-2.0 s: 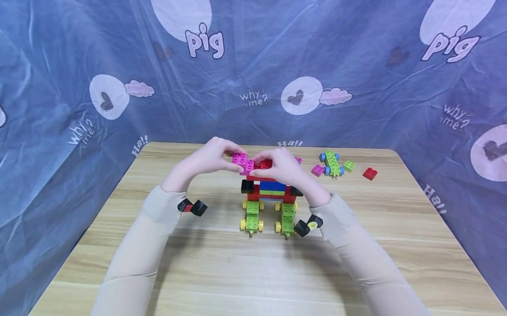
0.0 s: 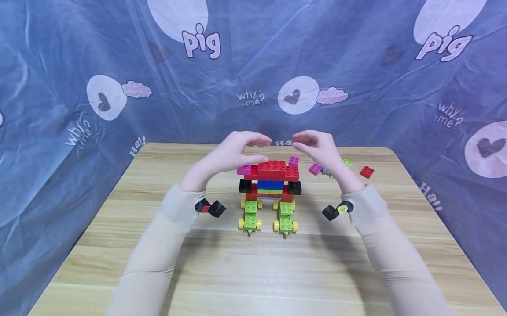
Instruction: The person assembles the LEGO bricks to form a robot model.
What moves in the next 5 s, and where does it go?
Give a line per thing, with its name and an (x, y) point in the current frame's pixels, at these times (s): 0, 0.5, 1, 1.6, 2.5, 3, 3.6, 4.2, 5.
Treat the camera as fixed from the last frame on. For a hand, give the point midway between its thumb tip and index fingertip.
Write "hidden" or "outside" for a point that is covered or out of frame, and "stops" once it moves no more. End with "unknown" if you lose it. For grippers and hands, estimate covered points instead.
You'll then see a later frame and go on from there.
pink square brick: (294, 162) (294, 162) (294, 162) (296, 159) (296, 158) (302, 155) (306, 155) (304, 163) (300, 165)
left hand: (275, 151) (296, 159) (300, 168) (296, 171) stops
right hand: (297, 140) (302, 151) (297, 155) (297, 160) (297, 161) (305, 156) (309, 154) (307, 164) (303, 166)

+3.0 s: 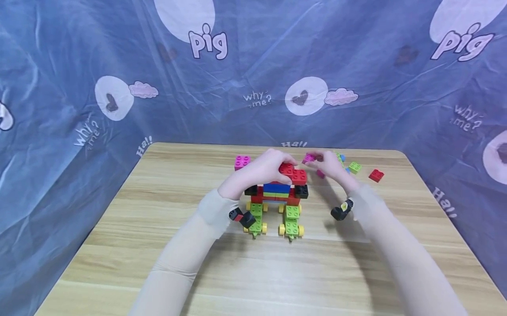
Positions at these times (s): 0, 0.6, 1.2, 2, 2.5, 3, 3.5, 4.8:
pink square brick: (309, 158) (314, 159) (311, 168) (307, 170) stops
right hand: (313, 158) (317, 157) (315, 167) (311, 170) (310, 170) (310, 171) (311, 170) (331, 162)

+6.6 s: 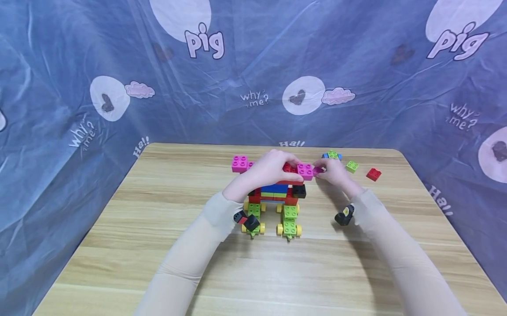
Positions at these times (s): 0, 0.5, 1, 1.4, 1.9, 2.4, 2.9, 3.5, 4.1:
pink square brick: (318, 170) (318, 170) (318, 170) (316, 166) (322, 156) (318, 158) (316, 164) stops
right hand: (321, 170) (321, 169) (319, 172) (322, 165) (327, 154) (323, 157) (320, 164) stops

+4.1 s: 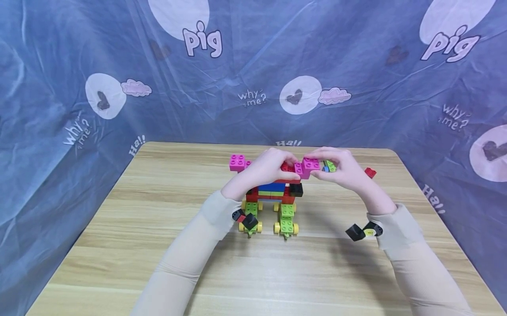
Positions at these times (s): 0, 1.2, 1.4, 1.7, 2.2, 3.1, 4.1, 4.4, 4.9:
red square brick: (370, 173) (370, 173) (370, 173) (370, 173) (370, 173) (370, 173) (369, 172) (369, 172) (361, 164)
left hand: (305, 171) (306, 172) (303, 168) (291, 160) (274, 168) stops
right hand: (315, 165) (322, 162) (331, 159) (346, 156) (370, 155) (378, 166) (375, 173) (375, 171) (366, 165)

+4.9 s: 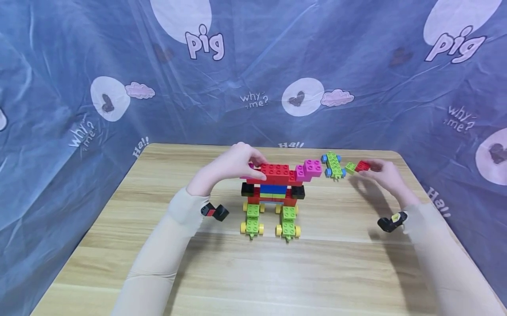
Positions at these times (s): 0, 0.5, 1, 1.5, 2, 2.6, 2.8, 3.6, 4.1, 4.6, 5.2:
red square brick: (363, 167) (342, 147) (311, 137) (281, 146) (275, 157) (276, 162) stops
right hand: (369, 167) (347, 146) (315, 136) (285, 146) (278, 156) (278, 164) stops

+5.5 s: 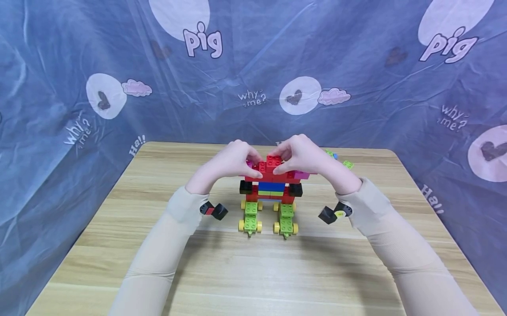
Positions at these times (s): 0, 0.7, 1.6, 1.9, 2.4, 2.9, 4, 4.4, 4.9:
left hand: (268, 171) (268, 171) (269, 166) (275, 163) stops
right hand: (276, 164) (276, 165) (288, 150) (316, 136) (344, 144) (353, 158) (353, 165) (355, 165) (361, 161)

